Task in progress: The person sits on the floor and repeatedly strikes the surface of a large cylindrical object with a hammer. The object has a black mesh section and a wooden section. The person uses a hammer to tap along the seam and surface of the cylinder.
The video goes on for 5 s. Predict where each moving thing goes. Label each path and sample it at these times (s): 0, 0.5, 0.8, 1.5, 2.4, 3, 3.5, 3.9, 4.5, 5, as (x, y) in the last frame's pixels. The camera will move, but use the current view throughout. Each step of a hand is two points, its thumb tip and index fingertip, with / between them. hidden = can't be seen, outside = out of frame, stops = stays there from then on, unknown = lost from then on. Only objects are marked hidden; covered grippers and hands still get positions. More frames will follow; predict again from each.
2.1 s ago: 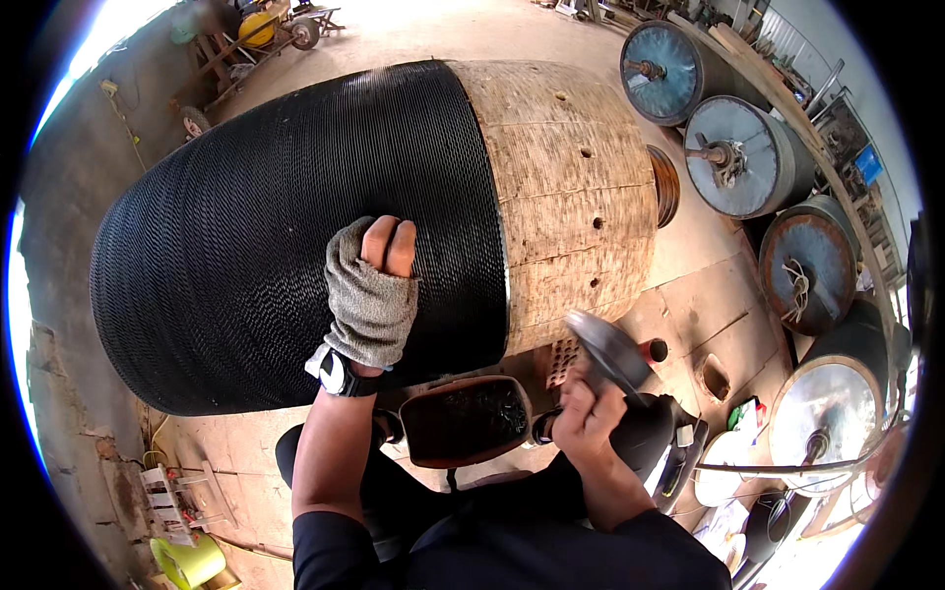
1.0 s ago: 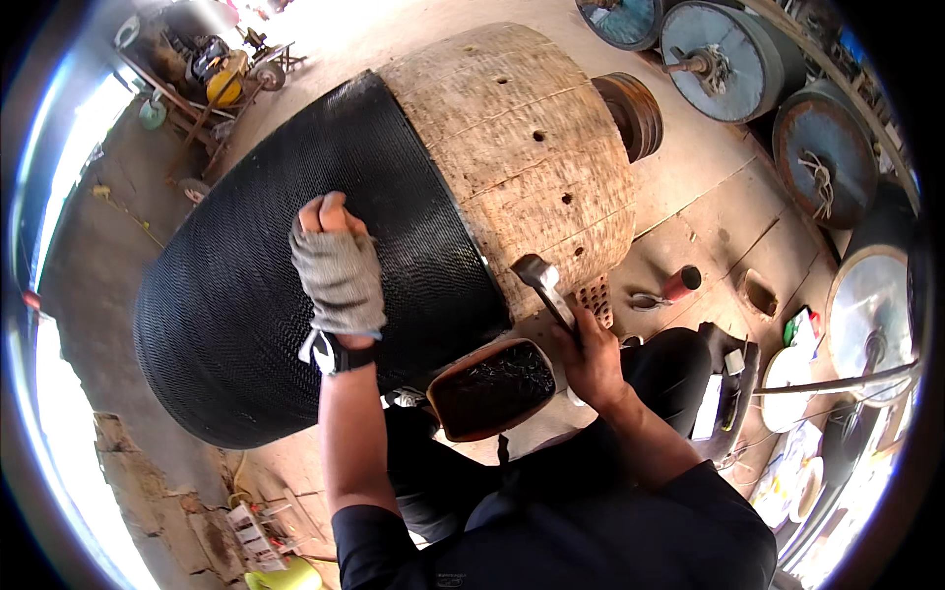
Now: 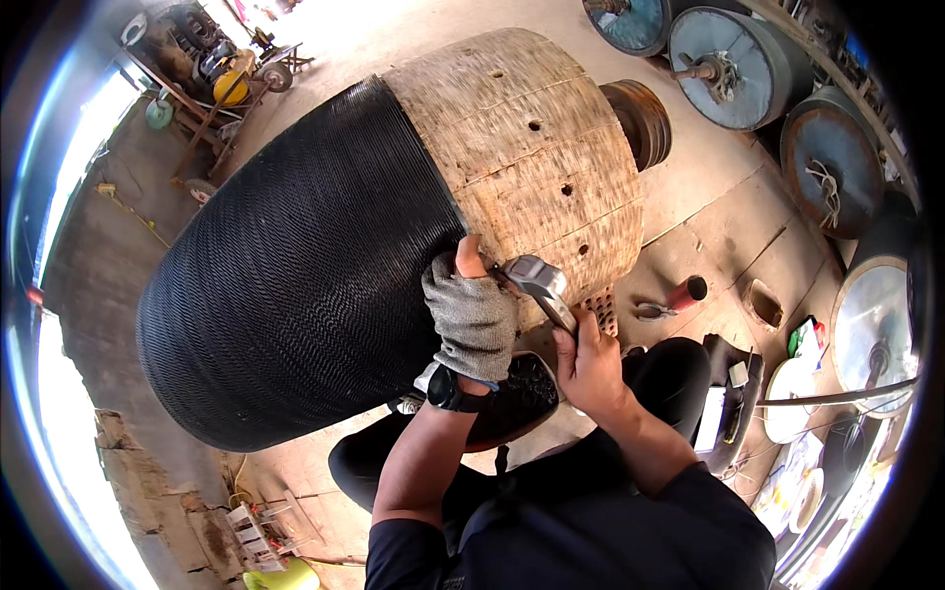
steel hammer with wooden handle: (548, 295) (579, 301) (551, 296) (603, 305) (587, 299) (565, 277) (594, 273) (557, 316) (559, 320) (576, 313)
large wooden drum with black mesh wrap: (399, 236) (399, 236) (399, 236) (399, 236) (400, 246) (397, 239) (409, 245) (410, 257) stops
left hand: (494, 280)/(472, 237) (544, 396)/(529, 383) (534, 388)/(522, 387) (507, 368)/(504, 361) (393, 258)/(386, 231) (381, 247)/(374, 223) (369, 231)/(361, 214) (425, 275)/(425, 264) (512, 305)/(500, 272) (521, 333)/(484, 291)
right hand: (556, 327)/(566, 311) (576, 330)/(582, 321) (560, 328)/(565, 315) (584, 337)/(577, 335) (551, 333)/(569, 321) (559, 315)/(574, 300) (584, 313)/(579, 325) (559, 361)/(568, 352) (570, 358)/(580, 340) (581, 352)/(589, 342)

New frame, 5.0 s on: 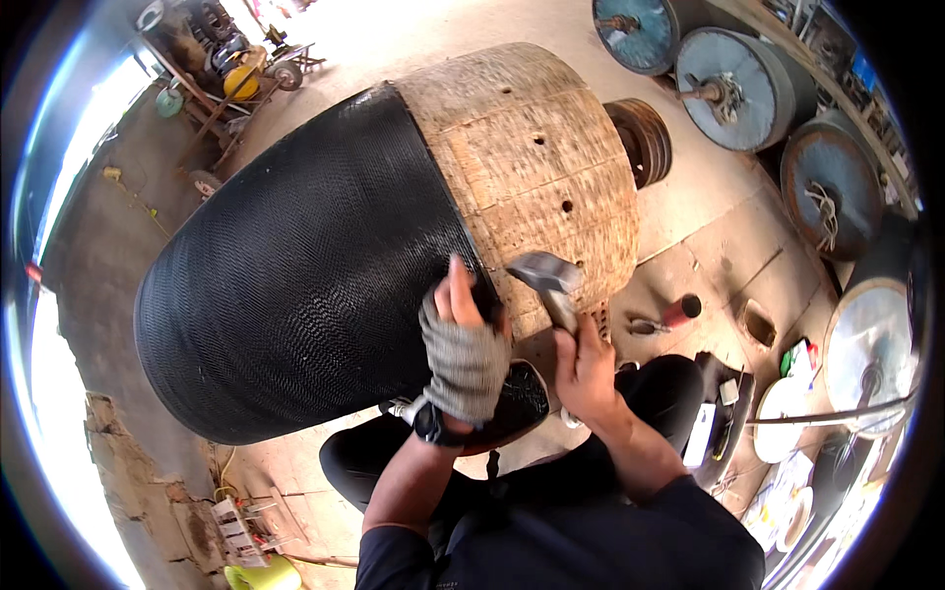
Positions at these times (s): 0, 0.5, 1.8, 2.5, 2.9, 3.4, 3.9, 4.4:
steel hammer with wooden handle: (554, 292) (533, 289) (577, 306) (545, 296) (540, 298) (553, 324) (550, 316) (543, 315)
large wooden drum with black mesh wrap: (396, 239) (396, 239) (396, 239) (393, 249) (395, 252) (407, 260) stops
left hand: (496, 311)/(456, 259) (527, 407)/(517, 405) (406, 291)/(408, 254) (390, 266)/(389, 236) (385, 263)/(387, 233) (440, 292)/(435, 262) (488, 307)/(470, 282) (506, 309)/(483, 267)
right hand: (558, 334)/(567, 324) (543, 326)/(553, 321) (543, 339)/(556, 339) (551, 329)/(559, 325) (538, 342)/(553, 323) (559, 359)/(572, 357) (559, 358)/(569, 346) (555, 356)/(566, 340)

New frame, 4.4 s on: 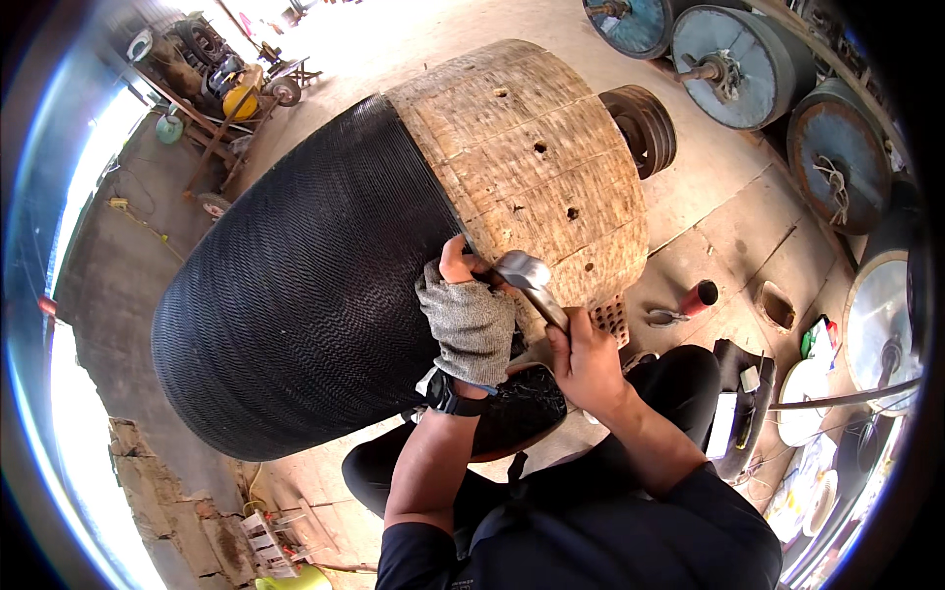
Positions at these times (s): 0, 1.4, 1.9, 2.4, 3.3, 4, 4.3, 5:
steel hammer with wooden handle: (536, 289) (621, 336) (594, 303) (545, 283) (624, 290) (563, 260) (550, 255) (552, 276)
left hand: (495, 284)/(464, 239) (554, 396)/(546, 399) (550, 403)/(541, 410) (545, 396)/(541, 390) (410, 295)/(409, 262) (414, 284)/(407, 266) (410, 285)/(405, 257) (405, 284)/(403, 254)
right hand: (552, 333)/(563, 315) (568, 340)/(569, 319) (579, 341)/(576, 344) (556, 325)/(566, 323) (585, 317)/(587, 305) (562, 301)/(578, 297) (560, 295)/(576, 294) (562, 321)/(575, 318)

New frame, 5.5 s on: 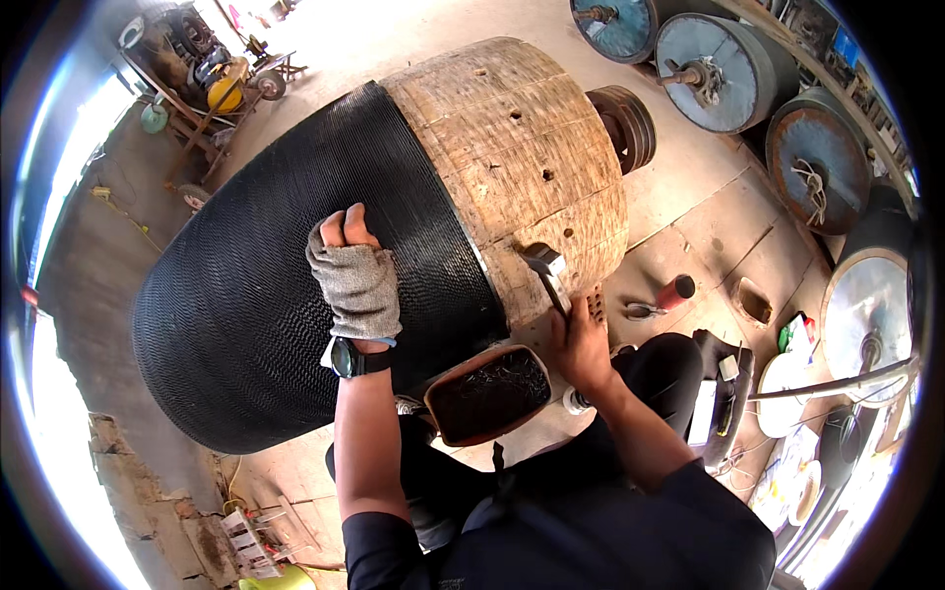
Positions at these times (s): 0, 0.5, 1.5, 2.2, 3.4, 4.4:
steel hammer with wooden handle: (551, 280) (539, 293) (555, 291) (617, 334) (545, 284) (554, 319)
large wooden drum with black mesh wrap: (391, 242) (392, 245) (392, 245) (392, 245) (388, 247) (411, 266)
left hand: (361, 238)/(357, 204) (476, 283)/(470, 252) (537, 394)/(526, 386) (529, 372)/(519, 377) (390, 292)/(392, 259) (501, 320)/(498, 293)
right hand: (553, 313)/(566, 305) (560, 329)/(565, 303) (554, 326)/(564, 314) (581, 341)/(575, 337) (555, 323)/(566, 314) (562, 354)/(577, 350)

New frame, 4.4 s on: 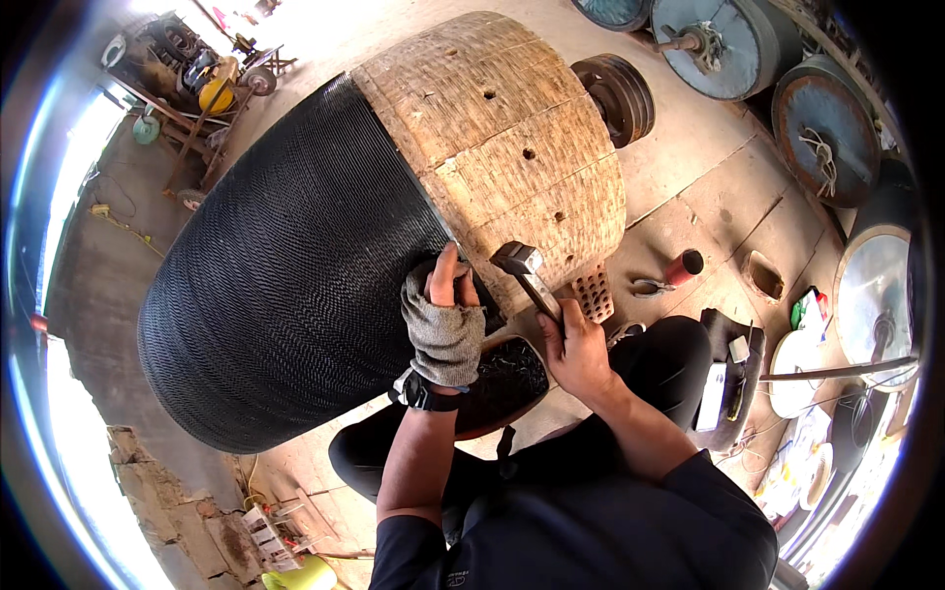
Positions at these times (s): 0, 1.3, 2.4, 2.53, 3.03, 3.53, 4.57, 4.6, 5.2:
steel hammer with wooden handle: (530, 279) (530, 280) (527, 293) (608, 338) (553, 278) (529, 266) (558, 275) (579, 293) (545, 303)
large wooden drum with black mesh wrap: (391, 230) (391, 230) (379, 241) (386, 237) (386, 241) (387, 248) (391, 242) (393, 241) (401, 251)
left hand: (463, 278)/(452, 244) (526, 377)/(515, 373) (395, 283)/(380, 257) (395, 279)/(385, 250) (391, 271)/(381, 242) (377, 263)/(369, 230) (374, 261)/(366, 222) (374, 260)/(365, 220) (480, 303)/(465, 273)
right hand: (541, 320)/(558, 314) (536, 316)/(547, 307) (540, 322)/(546, 305) (562, 339)/(563, 323) (547, 311)/(557, 297) (541, 306)/(551, 295) (555, 319)/(560, 310) (560, 322)/(560, 313) (560, 339)/(574, 338)

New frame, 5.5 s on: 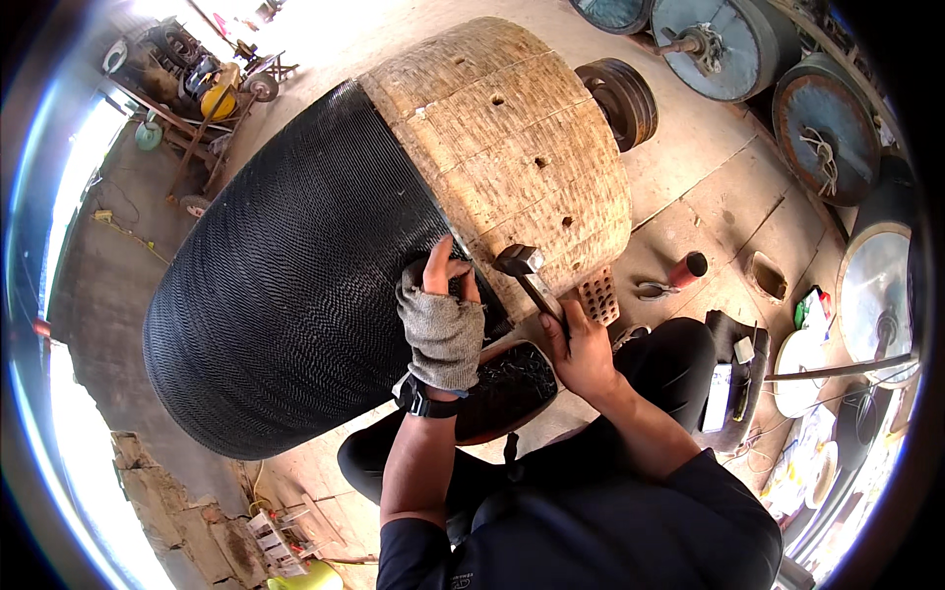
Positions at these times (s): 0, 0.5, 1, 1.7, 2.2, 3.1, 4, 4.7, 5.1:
steel hammer with wooden handle: (530, 280) (521, 273) (517, 276) (535, 277) (616, 333) (559, 277) (546, 300) (538, 290) (547, 292)
large wooden drum with black mesh wrap: (396, 235) (396, 235) (396, 235) (396, 235) (396, 235) (385, 243) (407, 255) stops
left hand: (464, 275)/(444, 237) (476, 271)/(441, 226) (521, 376)/(503, 362) (531, 374)/(523, 382) (459, 328)/(458, 309) (376, 258)/(375, 230) (477, 294)/(473, 274) (497, 291)/(470, 254) (541, 371)/(532, 341)
right hand: (546, 320)/(560, 319) (544, 318)/(555, 304) (531, 313)/(547, 305) (547, 310)/(556, 301) (560, 327)/(566, 307) (554, 319)/(567, 304) (562, 336)/(575, 332) (557, 330)/(567, 320) (558, 330)/(571, 319)

